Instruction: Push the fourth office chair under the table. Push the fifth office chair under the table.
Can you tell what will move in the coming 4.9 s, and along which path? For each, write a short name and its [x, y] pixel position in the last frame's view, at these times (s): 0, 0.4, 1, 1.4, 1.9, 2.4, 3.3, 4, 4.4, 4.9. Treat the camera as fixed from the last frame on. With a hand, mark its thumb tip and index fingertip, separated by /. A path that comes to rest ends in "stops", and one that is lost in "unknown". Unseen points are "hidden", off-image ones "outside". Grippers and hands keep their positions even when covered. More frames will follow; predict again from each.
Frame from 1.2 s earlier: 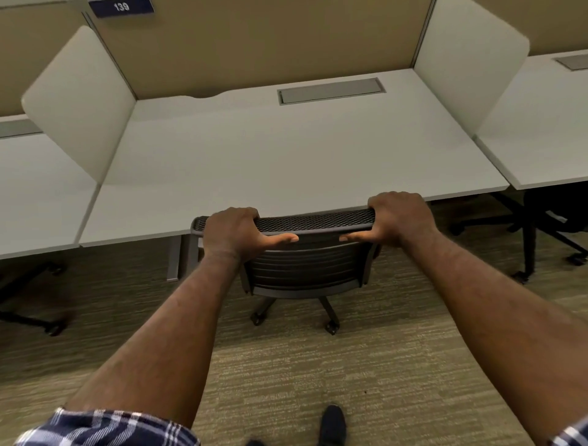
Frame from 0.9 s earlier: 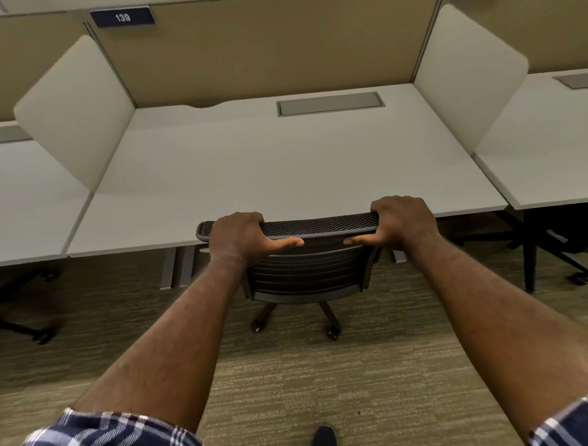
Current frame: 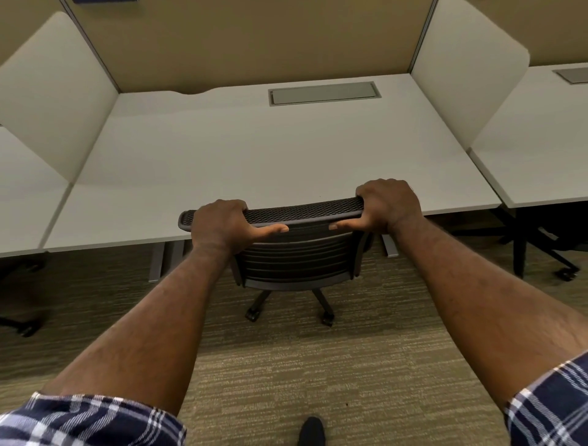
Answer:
black mesh-back office chair: [296, 252] [293, 253] [288, 251] [292, 250] [82, 274] stops
left hand: [287, 226]/[243, 227] [278, 232]/[233, 232] [271, 228]/[229, 227] [274, 227]/[233, 223] [196, 253]/[149, 208] outside outside outside outside outside
right hand: [330, 228]/[367, 210] [321, 232]/[361, 216] [315, 229]/[354, 212] [319, 227]/[352, 208] [239, 248]/[262, 182] outside/[14, 295] outside outside outside outside

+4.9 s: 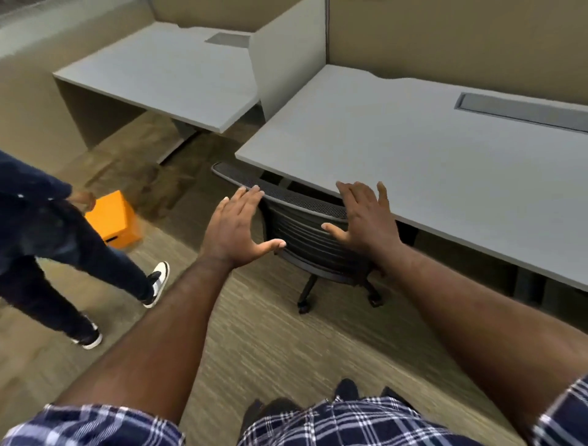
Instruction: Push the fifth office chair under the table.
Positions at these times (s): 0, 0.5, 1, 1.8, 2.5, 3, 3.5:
black mesh-back office chair: [308, 230] [309, 238] [312, 249] [349, 262] [393, 267] [401, 267] [402, 263]
left hand: [284, 241]/[258, 193] [260, 201]/[257, 163] [253, 196]/[256, 183] [308, 207]/[309, 189] [385, 213]/[368, 195] [407, 214]/[383, 198] [427, 216]/[410, 192]
right hand: [324, 225]/[341, 183] [301, 213]/[331, 200] [297, 218]/[335, 219] [356, 234]/[396, 237] [451, 239]/[482, 235] [475, 240]/[506, 236] [493, 237]/[516, 230]

